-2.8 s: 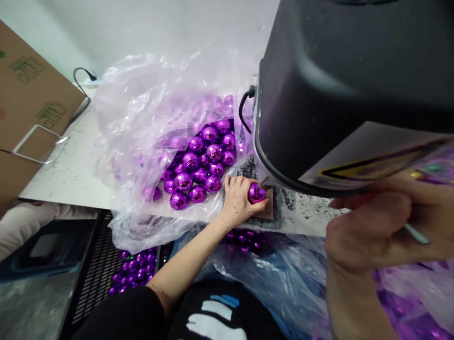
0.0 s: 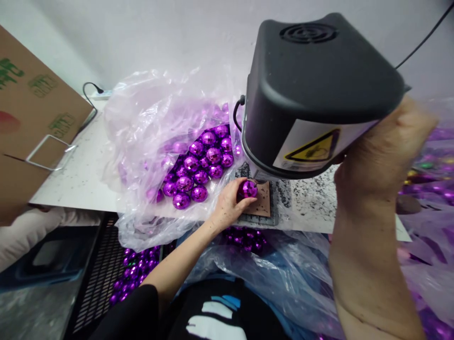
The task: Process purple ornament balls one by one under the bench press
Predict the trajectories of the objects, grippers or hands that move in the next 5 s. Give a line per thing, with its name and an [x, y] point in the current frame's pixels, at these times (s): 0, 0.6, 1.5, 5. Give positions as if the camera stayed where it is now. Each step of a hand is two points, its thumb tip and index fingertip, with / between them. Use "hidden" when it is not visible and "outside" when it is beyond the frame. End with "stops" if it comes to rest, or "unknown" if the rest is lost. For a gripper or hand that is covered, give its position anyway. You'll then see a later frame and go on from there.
press lever with red grip: [389, 111] [394, 144] [324, 201] hidden
purple ornament ball: [184, 185] [184, 185] [184, 185] [253, 192]
right hand: [397, 74]/[335, 124] [392, 111]/[344, 144] [326, 201]/[312, 190] unknown

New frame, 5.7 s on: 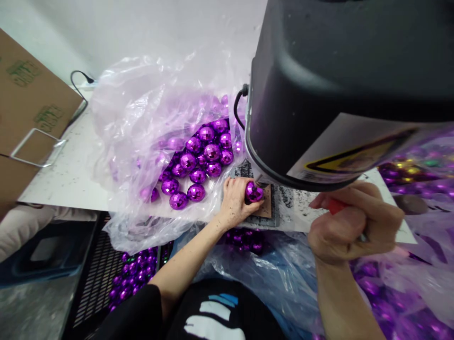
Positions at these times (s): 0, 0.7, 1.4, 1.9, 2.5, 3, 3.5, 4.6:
press lever with red grip: [342, 210] [321, 208] hidden hidden [438, 120] [431, 116] [432, 106] [333, 212]
purple ornament ball: [254, 193] [254, 192] [246, 237] hidden hidden hidden hidden hidden
purple ornament ball: [196, 193] [196, 193] [196, 193] [198, 187] [229, 200] [248, 195] [253, 191] [254, 193]
left hand: [260, 199]/[254, 184] [260, 199]/[253, 184] [248, 250]/[249, 215] [206, 190]/[199, 181] [233, 207]/[230, 188] [255, 200]/[250, 182] [261, 195]/[253, 183] [261, 197]/[254, 184]

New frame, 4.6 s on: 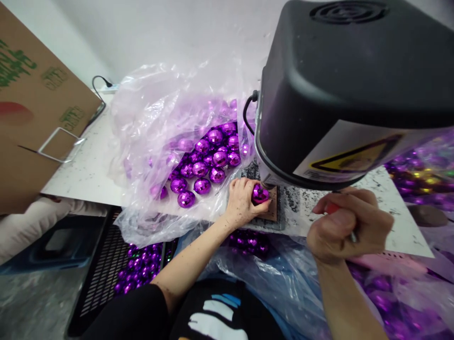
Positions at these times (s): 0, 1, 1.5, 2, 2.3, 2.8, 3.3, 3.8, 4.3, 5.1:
press lever with red grip: [339, 214] [415, 148] [417, 146] [418, 115] [418, 114] [419, 106] [421, 109] [424, 106] [422, 105] [420, 103]
purple ornament ball: [260, 195] [258, 194] [248, 242] hidden hidden hidden hidden hidden hidden hidden
purple ornament ball: [220, 160] [220, 160] [220, 160] [225, 173] [229, 181] [252, 191] stops
left hand: [266, 199]/[260, 186] [266, 201]/[259, 187] [255, 257]/[255, 227] [228, 165]/[223, 149] [224, 176]/[230, 167] [257, 197]/[251, 180] [263, 200]/[257, 184] [265, 199]/[259, 184] [264, 196]/[254, 182] [263, 200]/[256, 184]
right hand: [329, 207]/[319, 198] [433, 121]/[362, 147] [406, 119]/[358, 138] [410, 85]/[379, 128] [407, 79]/[378, 127] [424, 71]/[375, 123] [427, 69]/[372, 123] [427, 72]/[375, 125] [428, 74]/[375, 126] [423, 75]/[383, 125]

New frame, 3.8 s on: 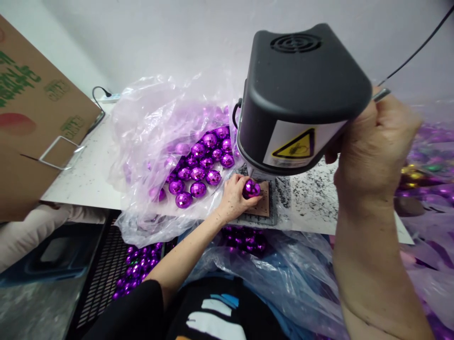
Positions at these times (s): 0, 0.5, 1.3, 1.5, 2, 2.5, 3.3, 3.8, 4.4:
press lever with red grip: [363, 110] [361, 109] [361, 108] [362, 106] [353, 180] [320, 202] [310, 200] [365, 135] [363, 137]
purple ornament ball: [251, 190] [247, 189] [249, 191] [251, 192] [253, 192] [254, 192] [254, 193] [243, 213] [237, 219]
left hand: [258, 197]/[252, 183] [257, 194]/[248, 181] [256, 198]/[250, 183] [259, 199]/[252, 184] [261, 200]/[255, 181] [261, 201]/[255, 184] [261, 201]/[255, 184] [254, 226]/[246, 200] [248, 235]/[242, 206]
right hand: [357, 86]/[336, 126] [357, 87]/[335, 126] [355, 87]/[342, 125] [357, 86]/[338, 123] [335, 164]/[327, 169] [309, 194]/[302, 187] [302, 192]/[293, 196] [364, 97]/[339, 143] [360, 100]/[338, 143]

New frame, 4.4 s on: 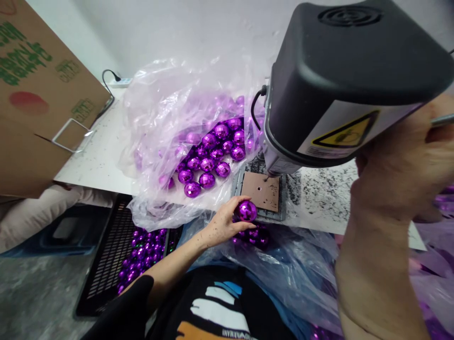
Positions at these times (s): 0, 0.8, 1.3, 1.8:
press lever with red grip: [411, 129] [415, 139] [415, 132] [416, 125]
purple ornament ball: [246, 212] [249, 226] [250, 235] hidden
left hand: [257, 228]/[251, 199] [254, 243]/[252, 204] [257, 250]/[257, 220] [229, 172]/[232, 155]
right hand: [421, 85]/[375, 137] [422, 94]/[372, 135] unknown

